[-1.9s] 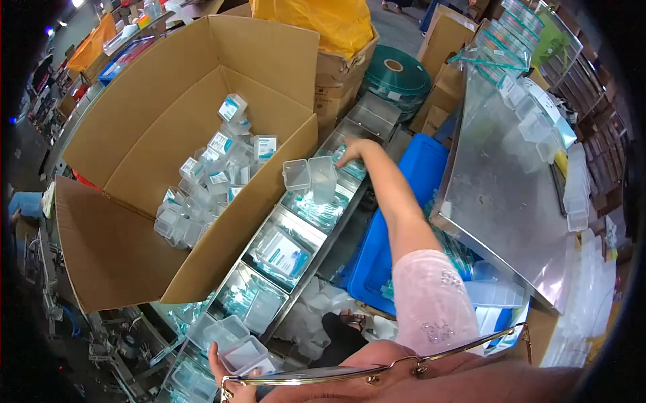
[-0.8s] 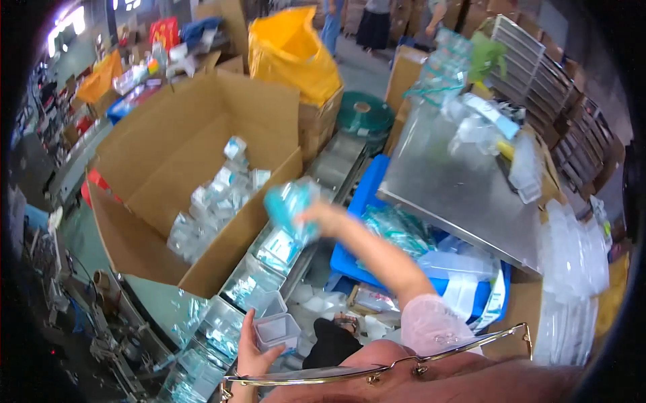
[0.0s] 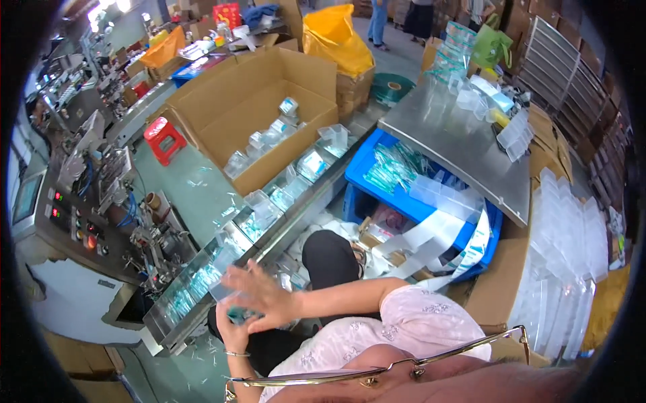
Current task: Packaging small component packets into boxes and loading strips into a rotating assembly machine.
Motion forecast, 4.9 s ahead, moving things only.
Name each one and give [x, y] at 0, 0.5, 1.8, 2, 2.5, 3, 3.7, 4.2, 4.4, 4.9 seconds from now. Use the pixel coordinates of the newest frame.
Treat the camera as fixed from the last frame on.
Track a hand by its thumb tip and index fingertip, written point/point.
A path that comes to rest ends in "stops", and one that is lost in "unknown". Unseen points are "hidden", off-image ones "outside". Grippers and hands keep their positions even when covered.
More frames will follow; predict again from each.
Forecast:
clear plastic box with hinged lid: [234, 305] [217, 331] [237, 356] [242, 361] [257, 374] outside hidden hidden hidden hidden
clear plastic box with hinged lid: [334, 138] [334, 138] [334, 138] [334, 138] [334, 138] [334, 138] [334, 138] [339, 138] [329, 126] [264, 238]
bunch of teal packets: [238, 313] [223, 342] hidden hidden [259, 374] outside hidden hidden hidden hidden
left hand: [254, 314]/[233, 298] [244, 342]/[202, 331] [229, 361]/[208, 353] [255, 372]/[230, 356] [248, 374]/[236, 365] outside outside [248, 270]/[245, 247] [302, 216]/[295, 191] [274, 241]/[246, 223]
right hand: [249, 329]/[226, 297] [238, 348]/[213, 338] [245, 380]/[218, 365] [260, 377]/[228, 356] [272, 378]/[236, 368] [226, 315]/[207, 308] [339, 192]/[333, 181] [352, 140]/[354, 135] [327, 143]/[328, 142] [328, 152]/[341, 142]

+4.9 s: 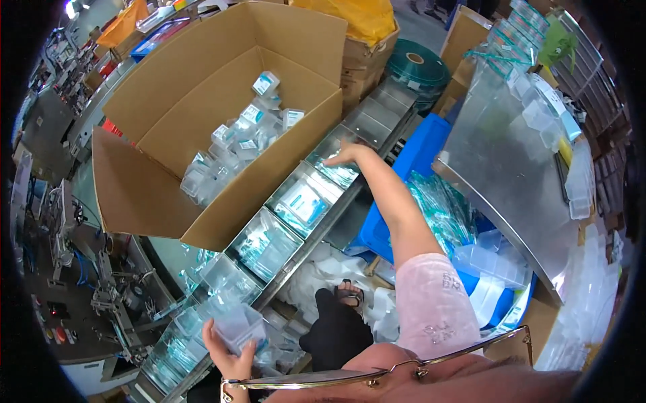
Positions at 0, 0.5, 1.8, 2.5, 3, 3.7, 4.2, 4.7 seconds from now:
clear plastic box with hinged lid: [240, 328] [242, 351] outside [231, 380] [243, 383] outside outside outside
bunch of teal packets: [336, 168] [323, 173] hidden [235, 389] outside outside outside outside
single teal packet: hidden hidden hidden hidden [336, 128] outside hidden hidden
left hand: [254, 342]/[210, 318] [257, 362]/[220, 344] outside [252, 394]/[219, 376] [265, 396]/[231, 377] outside outside outside
right hand: [323, 162]/[341, 140] [316, 181]/[319, 165] outside [322, 129]/[326, 137] [333, 123]/[336, 124] outside outside outside

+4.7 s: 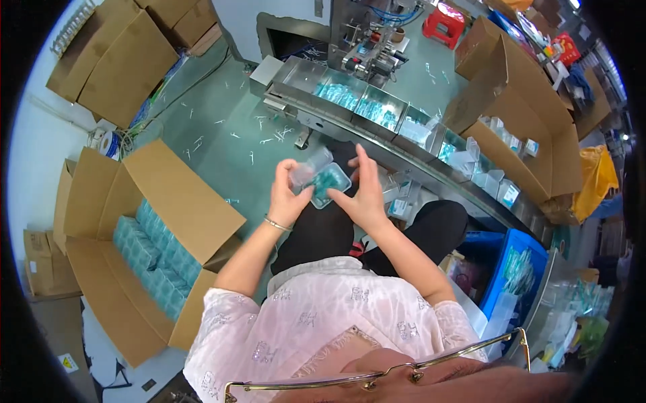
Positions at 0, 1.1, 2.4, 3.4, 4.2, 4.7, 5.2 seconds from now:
clear plastic box with hinged lid: [326, 182] [243, 188] hidden hidden hidden hidden hidden
clear plastic box with hinged lid and blue label: [508, 192] [508, 192] [508, 192] [398, 168] [386, 184] [383, 175] [342, 141]
bunch of teal packets: [328, 183] [246, 188] hidden hidden hidden hidden hidden
bunch of teal packets: hidden hidden hidden [483, 184] [493, 185] [415, 170] [369, 161]
left hand: [316, 192]/[305, 165] [232, 197]/[215, 179] [233, 153]/[233, 132] [408, 180]/[411, 144] [394, 200]/[396, 164] [394, 196]/[410, 153] [347, 177]/[345, 143]
right hand: [340, 187]/[362, 147] [366, 193]/[368, 165] [500, 217]/[507, 213] [481, 184]/[502, 190] [491, 185]/[499, 181] [404, 182]/[427, 162] [336, 189]/[342, 155]

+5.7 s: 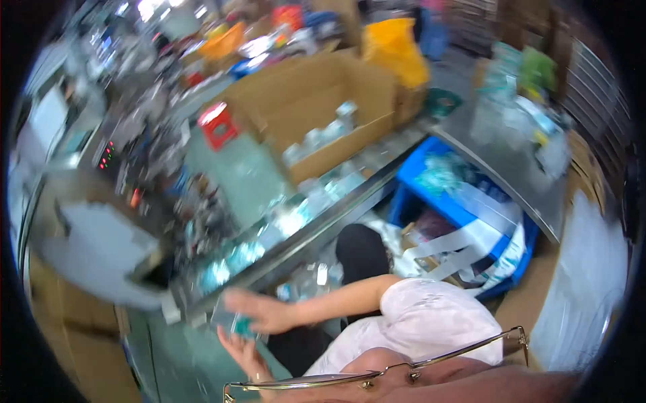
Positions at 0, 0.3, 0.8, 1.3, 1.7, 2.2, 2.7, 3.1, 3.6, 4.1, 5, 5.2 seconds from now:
clear plastic box with hinged lid and blue label: [234, 319] [275, 325] [269, 337] outside hidden hidden hidden hidden hidden hidden hidden hidden
clear plastic box with hinged lid: [353, 174] [353, 174] [353, 174] [363, 168] [370, 164] [378, 160] [334, 204] [300, 274] [305, 277] [324, 248] [261, 321] [255, 325]
bunch of teal packets: [242, 325] [271, 332] [260, 341] outside hidden hidden hidden hidden hidden hidden hidden hidden
bunch of teal packets: [336, 185] [336, 185] [336, 185] [336, 185] [336, 185] [336, 185] [336, 185] [367, 181] [360, 182] [327, 215] [274, 322] [270, 328]
left hand: [256, 342]/[221, 325] [279, 341]/[257, 337] [264, 344]/[238, 329] outside outside [212, 369]/[196, 363] [336, 226]/[318, 197] [309, 289]/[286, 272] [315, 293]/[291, 279] [326, 275]/[307, 243] [282, 328]/[254, 310] [276, 337]/[232, 317]
right hand: [253, 330]/[231, 308] [272, 328]/[251, 290] [281, 352]/[243, 324] [301, 288]/[281, 279] [317, 234]/[304, 224] [390, 164]/[397, 155] [343, 190]/[343, 188] [361, 178]/[371, 169] [356, 183]/[360, 168] [338, 212]/[331, 188] [281, 336]/[249, 321] [276, 332]/[249, 321]

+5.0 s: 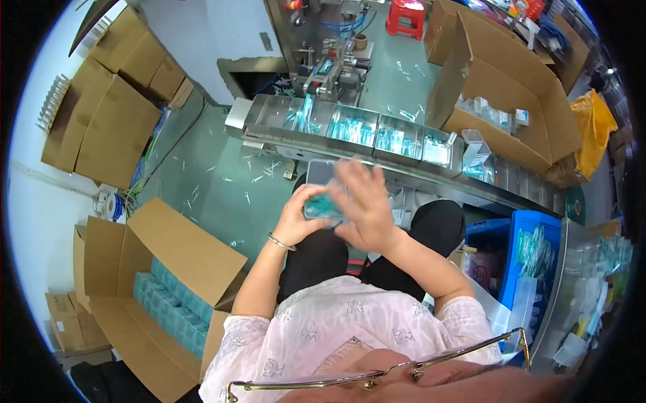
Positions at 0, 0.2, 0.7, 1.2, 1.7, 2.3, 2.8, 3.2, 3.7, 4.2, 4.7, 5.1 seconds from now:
clear plastic box with hinged lid: [323, 199] [316, 198] [307, 211] [306, 222] [272, 217] hidden hidden hidden hidden hidden hidden hidden
clear plastic box with hinged lid: [475, 149] [475, 149] [475, 149] [475, 149] hidden hidden [476, 152] [427, 164] [356, 188] [357, 192] [359, 194] [361, 195]
bunch of teal packets: [322, 207] [309, 209] [308, 212] [304, 225] [252, 232] hidden hidden hidden hidden hidden hidden hidden
bunch of teal packets: [480, 172] [480, 172] [480, 172] [480, 172] [480, 172] [480, 172] [480, 172] [480, 172] [480, 172] [480, 172] [470, 165] [461, 155]
left hand: [329, 221]/[322, 184] [315, 222]/[297, 172] [301, 225]/[284, 190] [304, 247]/[303, 195] [254, 225]/[235, 207] [204, 314]/[202, 309] [309, 174]/[312, 147] [417, 180]/[419, 145] [356, 210]/[349, 176] [355, 214]/[349, 180] unknown
right hand: [326, 229]/[318, 192] [322, 219]/[311, 190] [320, 218]/[332, 192] [316, 238]/[317, 188] [329, 224]/[323, 194] [401, 202]/[396, 185] [476, 168]/[485, 159] [470, 164]/[474, 167] [470, 177]/[470, 176] [474, 172]/[474, 171] [461, 159]/[483, 166] [445, 157]/[452, 155]

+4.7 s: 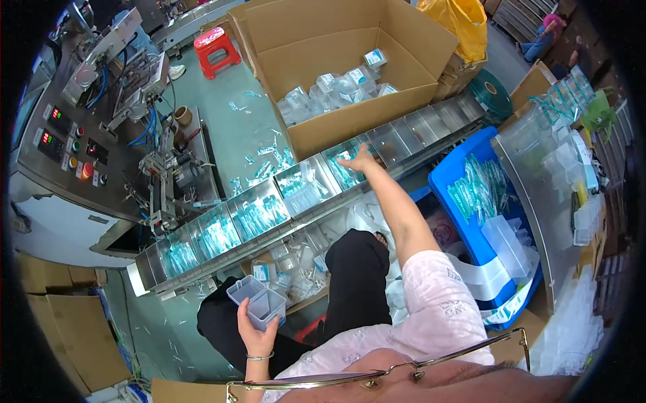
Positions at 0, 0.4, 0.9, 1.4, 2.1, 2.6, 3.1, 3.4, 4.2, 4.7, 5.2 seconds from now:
clear plastic box with hinged lid: [262, 302] [266, 301] [289, 311] [226, 395] [207, 402] outside outside outside hidden hidden hidden
clear plastic box with hinged lid: [302, 197] [302, 197] [302, 197] [302, 197] [302, 197] [302, 197] [302, 197] [299, 196] [292, 191] [244, 307] hidden
bunch of teal packets: [347, 169] [332, 167] [282, 275] [244, 375] [220, 387] [230, 393] [225, 397] outside hidden hidden hidden
right hand: [338, 163]/[367, 145] [320, 176]/[330, 161] [295, 269]/[288, 235] [267, 370]/[243, 343] [246, 359]/[215, 346] [256, 364]/[222, 335] [250, 370]/[217, 356] [271, 306]/[249, 295] [303, 193]/[311, 187] [292, 180]/[316, 164] [273, 190]/[302, 167]

